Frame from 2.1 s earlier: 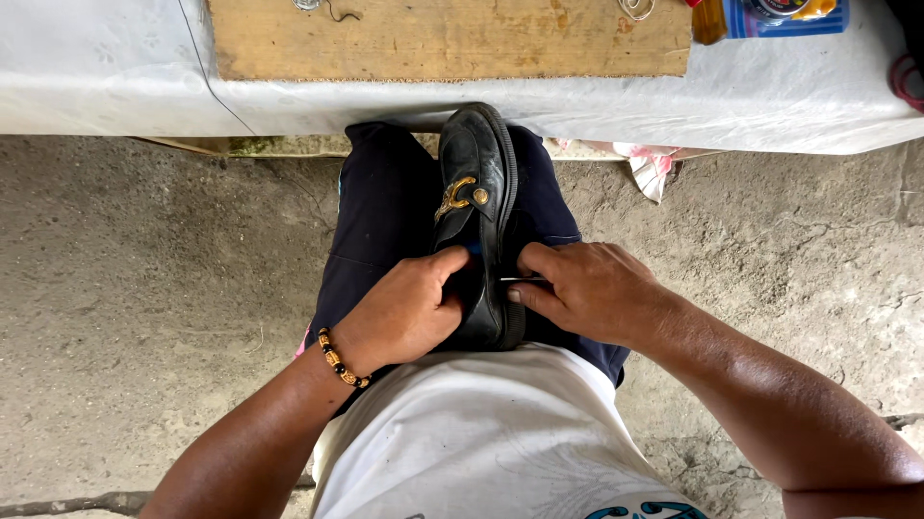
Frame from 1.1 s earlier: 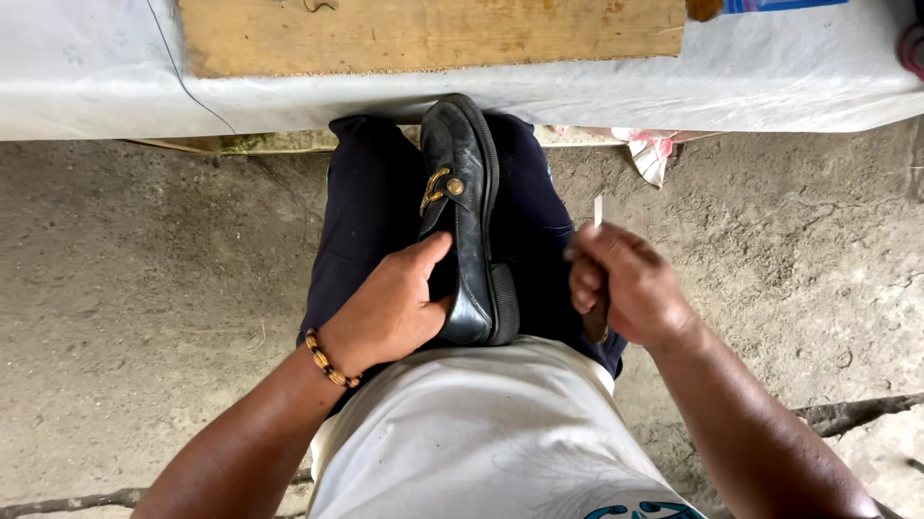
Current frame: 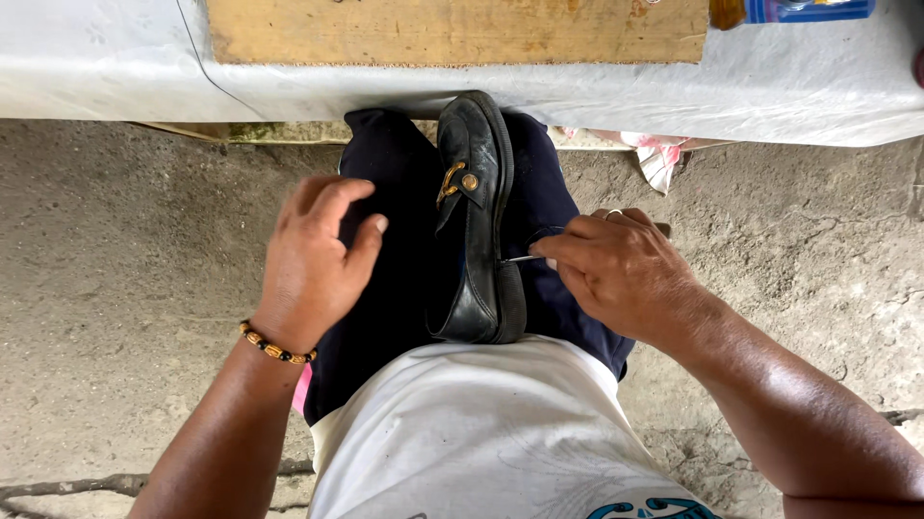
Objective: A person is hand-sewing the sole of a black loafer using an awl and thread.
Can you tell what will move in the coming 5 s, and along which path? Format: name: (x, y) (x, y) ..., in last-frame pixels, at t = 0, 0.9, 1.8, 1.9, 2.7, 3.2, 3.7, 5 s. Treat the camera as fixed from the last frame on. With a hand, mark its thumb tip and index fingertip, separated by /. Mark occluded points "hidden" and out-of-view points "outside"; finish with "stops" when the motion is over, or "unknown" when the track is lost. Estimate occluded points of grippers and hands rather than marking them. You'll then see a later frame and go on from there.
wooden-handled sewing awl: (577, 248) (621, 284) (571, 260) (570, 259) (556, 256) (651, 201) (709, 206) (573, 278)
thin dark sewing thread: (549, 231) (561, 242) (559, 234) (556, 234) (529, 230) (596, 191) (596, 219) hidden
left hand: (374, 221)/(364, 185) (518, 254)/(530, 238) (551, 226)/(553, 228) (546, 223)/(554, 211) (569, 180)/(568, 164) (554, 240)/(550, 249) (482, 157)/(487, 143) (445, 280)/(456, 264)
right hand: (555, 255)/(541, 255) (618, 281)/(589, 285) (537, 277)/(525, 230) (510, 255)/(516, 263) (518, 263)/(513, 246) (646, 158)/(660, 107) (657, 182)/(648, 123) (520, 281)/(523, 243)

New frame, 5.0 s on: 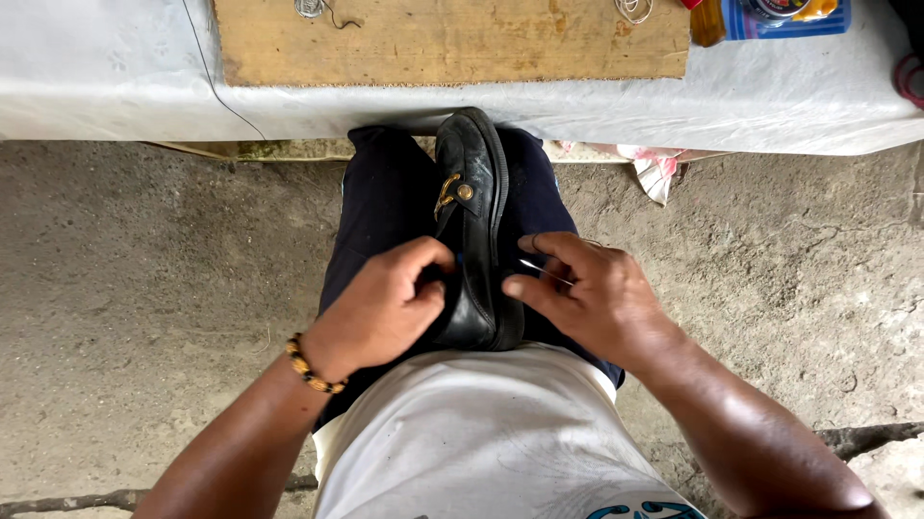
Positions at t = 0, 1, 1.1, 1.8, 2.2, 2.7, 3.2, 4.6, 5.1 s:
wooden-handled sewing awl: (567, 284) (546, 274) (559, 258) (559, 285) (568, 304) (564, 307) (554, 297) (518, 293) (549, 280)
left hand: (444, 287)/(454, 272) (418, 273)/(396, 270) (419, 267)/(400, 256) (498, 310)/(493, 294) (489, 310)/(485, 304) (484, 313)/(487, 300) (479, 314)/(487, 300) (472, 307)/(476, 307) (481, 297)/(493, 283)
right hand: (516, 287)/(518, 251) (492, 292)/(529, 283) (508, 279)/(533, 270) (570, 295)/(546, 262) (578, 311)/(546, 279) (579, 313)/(542, 293) (572, 301)/(534, 284) (532, 308)/(497, 289) (552, 280)/(525, 279)

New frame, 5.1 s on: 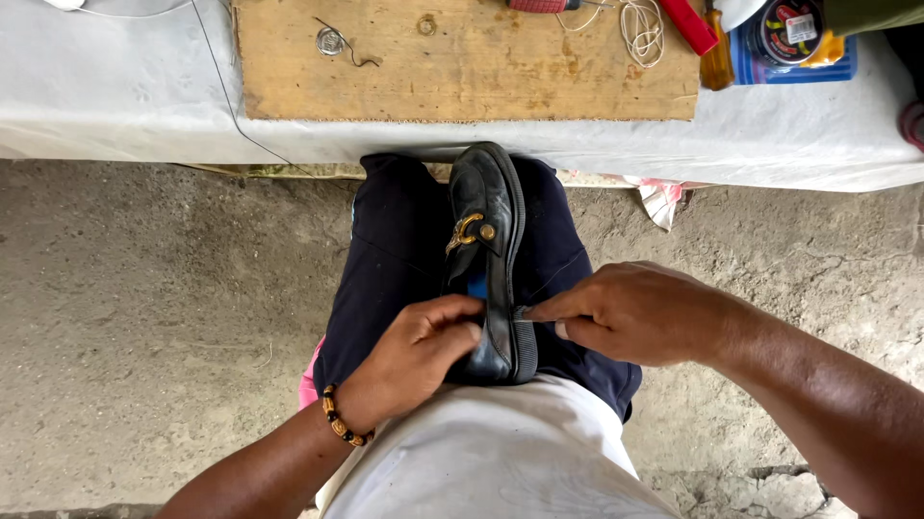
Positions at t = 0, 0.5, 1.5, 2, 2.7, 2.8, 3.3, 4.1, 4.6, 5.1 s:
black loafer with gold buckle: (488, 261) (491, 275) (490, 273) (489, 277) (495, 274) (492, 276) (501, 300) stops
wooden-handled sewing awl: (554, 317) (573, 317) (584, 310) (595, 316) (558, 320) (555, 321) (581, 298) (611, 323) (633, 341) (634, 262)
thin dark sewing thread: (549, 274) (502, 279) (420, 289) (548, 296) (406, 265) (403, 266) (542, 298) (550, 295) (531, 255) (547, 284)
left hand: (486, 331)/(498, 316) (457, 330)/(455, 326) (468, 339)/(494, 335) (461, 355)/(476, 312) (351, 235)/(326, 261) (348, 230)/(320, 252) (370, 260)/(354, 219) (477, 294)/(487, 256) (547, 236)/(548, 230) (520, 248)/(522, 193)
right hand: (558, 318)/(530, 314) (564, 327)/(542, 320) (530, 336)/(580, 317) (577, 277)/(581, 301) (509, 345)/(541, 330) (510, 350)/(543, 334) (568, 301)/(551, 299) (605, 317)/(571, 321) (582, 373)/(617, 387) (577, 264)/(568, 247)

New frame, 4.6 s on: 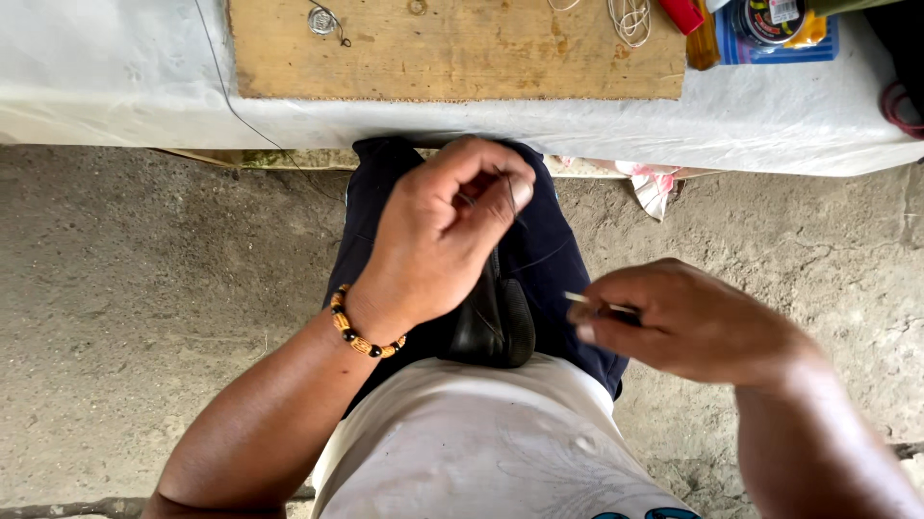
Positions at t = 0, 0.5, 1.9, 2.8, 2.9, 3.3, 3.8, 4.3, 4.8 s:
black loafer with gold buckle: (488, 267) (488, 267) (488, 267) (488, 267) (488, 267) (475, 247) stops
wooden-handled sewing awl: (621, 310) (620, 229) (583, 268) (577, 296) (590, 295) (546, 293) (538, 291) (539, 289) (579, 269)
thin dark sewing thread: (520, 223) (536, 254) (518, 249) (515, 235) (515, 236) (524, 216) (521, 220) (523, 219) (527, 228)
left hand: (533, 200)/(535, 194) (508, 216)/(510, 160) (456, 191)/(462, 187) (424, 307)/(387, 334) (426, 313)/(413, 334) (438, 308)/(455, 292) (421, 275)/(385, 274) (412, 266)/(375, 273) (484, 315)/(466, 307)
right hand: (571, 342)/(606, 356) (564, 232)/(556, 215) (536, 254)/(525, 232) (567, 267)/(562, 296) (581, 268)/(564, 297) (492, 323)/(537, 306) (488, 319)/(535, 314) (493, 318)/(538, 315) (574, 245)/(551, 232)

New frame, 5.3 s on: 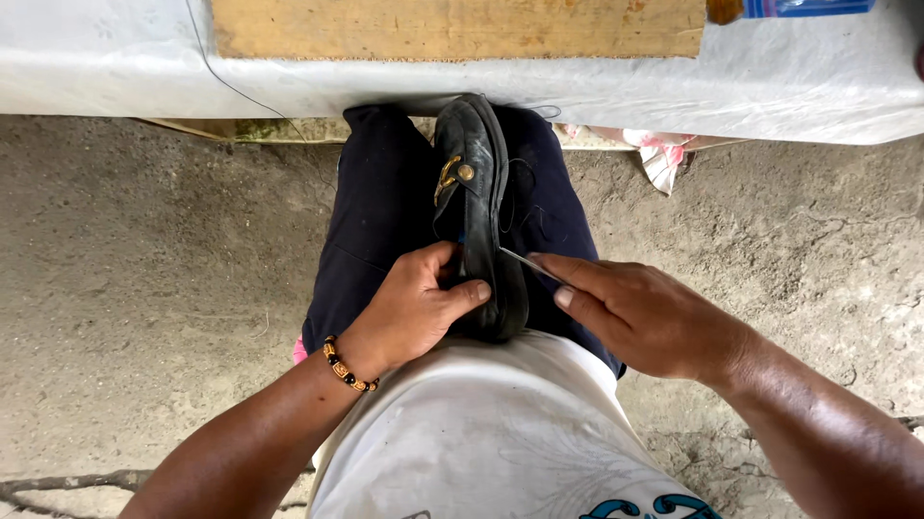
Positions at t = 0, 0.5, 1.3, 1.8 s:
wooden-handled sewing awl: (560, 281) (562, 294) (555, 289) (541, 281)
left hand: (492, 288)/(485, 272) (479, 292)/(480, 288) (478, 301)/(490, 288) (475, 310)/(488, 286)

